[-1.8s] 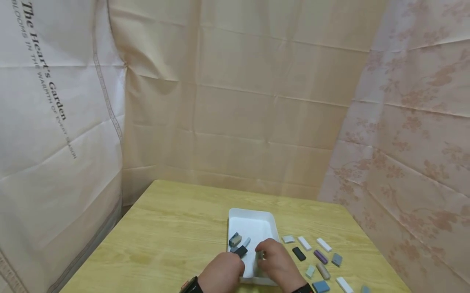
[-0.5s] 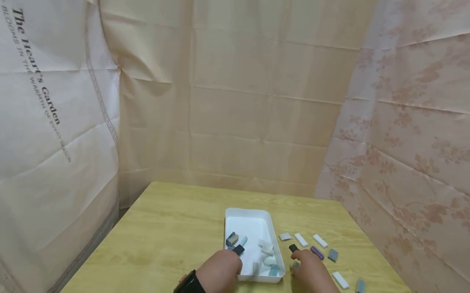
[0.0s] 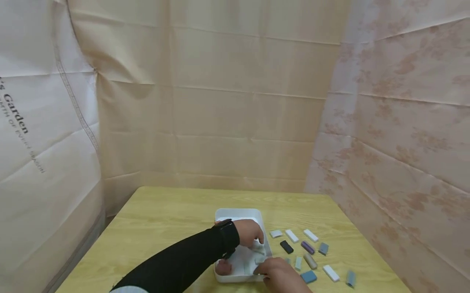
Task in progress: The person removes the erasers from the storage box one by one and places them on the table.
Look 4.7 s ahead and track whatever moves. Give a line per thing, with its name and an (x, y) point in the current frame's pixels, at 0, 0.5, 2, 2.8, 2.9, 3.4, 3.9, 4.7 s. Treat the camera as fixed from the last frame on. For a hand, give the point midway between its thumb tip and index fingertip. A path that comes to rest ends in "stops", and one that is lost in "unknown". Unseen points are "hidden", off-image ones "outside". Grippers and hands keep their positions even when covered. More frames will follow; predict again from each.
white eraser: (258, 243) (259, 245) hidden (188, 221) stops
slim off-white eraser: (258, 251) (258, 251) (258, 251) (262, 251) (260, 247) (254, 226) hidden hidden
left hand: (258, 244) (261, 246) (200, 218) (262, 254) (262, 254) (252, 229) (207, 211) (210, 216)

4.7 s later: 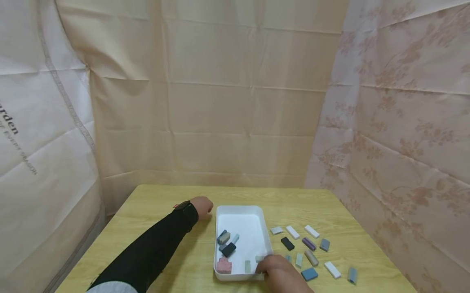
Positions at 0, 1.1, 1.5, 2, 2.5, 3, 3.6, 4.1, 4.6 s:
pale mint eraser: (260, 258) (260, 258) (260, 258) (260, 258) (260, 258) (253, 244) (247, 230) (197, 221) hidden
left hand: (209, 213) (234, 247) (212, 224) (198, 228) (225, 230) (266, 257) (246, 231) (198, 224) (209, 221)
right hand: (260, 276) (261, 275) (261, 276) (260, 273) (261, 275) (277, 276) (270, 273) (266, 273) (265, 274)

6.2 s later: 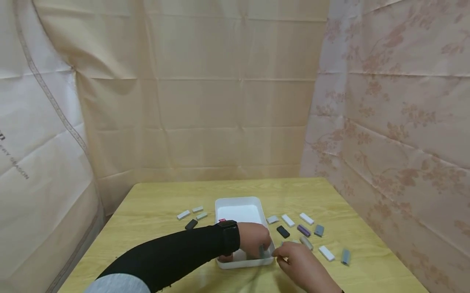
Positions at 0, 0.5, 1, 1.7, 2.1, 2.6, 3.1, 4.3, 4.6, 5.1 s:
teal eraser: (262, 250) (202, 220) (207, 233) hidden hidden hidden (205, 233) stops
light green eraser: (245, 254) (245, 254) (245, 254) (245, 254) (242, 242) (239, 227) (192, 226) hidden hidden (182, 235)
left hand: (261, 250) (202, 220) (207, 236) (245, 240) (250, 257) (239, 235) (193, 231) (238, 232) (235, 232) (195, 209)
right hand: (275, 259) (262, 260) (262, 261) (262, 260) (272, 255) (269, 258) (263, 262) stops

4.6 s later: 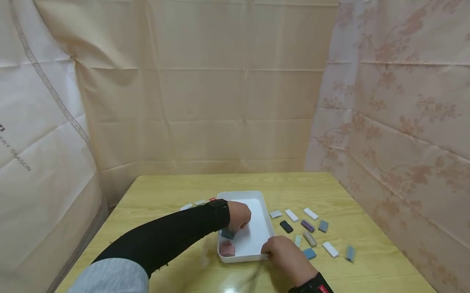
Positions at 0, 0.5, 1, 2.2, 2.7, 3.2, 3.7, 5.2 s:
pink eraser: (228, 250) (228, 250) (228, 250) hidden (211, 209) hidden hidden hidden
pink eraser: (226, 244) (226, 244) (226, 244) (226, 244) (226, 244) (226, 244) (226, 244) (213, 219)
left hand: (237, 227) (198, 203) (167, 216) (232, 251) (211, 216) (178, 202) unknown

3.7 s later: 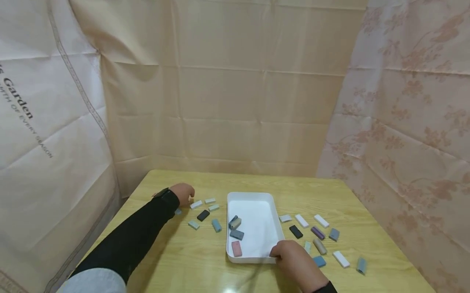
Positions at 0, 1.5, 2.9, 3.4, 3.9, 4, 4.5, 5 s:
pink eraser: (236, 248) (223, 219) hidden hidden (203, 234) stops
slate blue eraser: (236, 234) (236, 234) (236, 234) (242, 238) (224, 209) (216, 206) (185, 218) (181, 221)

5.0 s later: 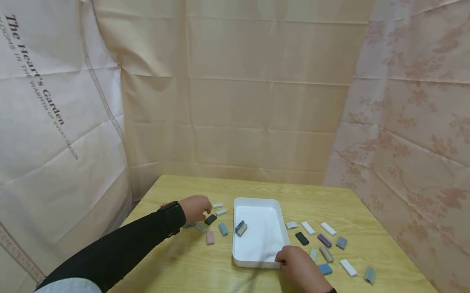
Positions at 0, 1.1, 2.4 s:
left hand: (208, 217) (246, 224) unknown

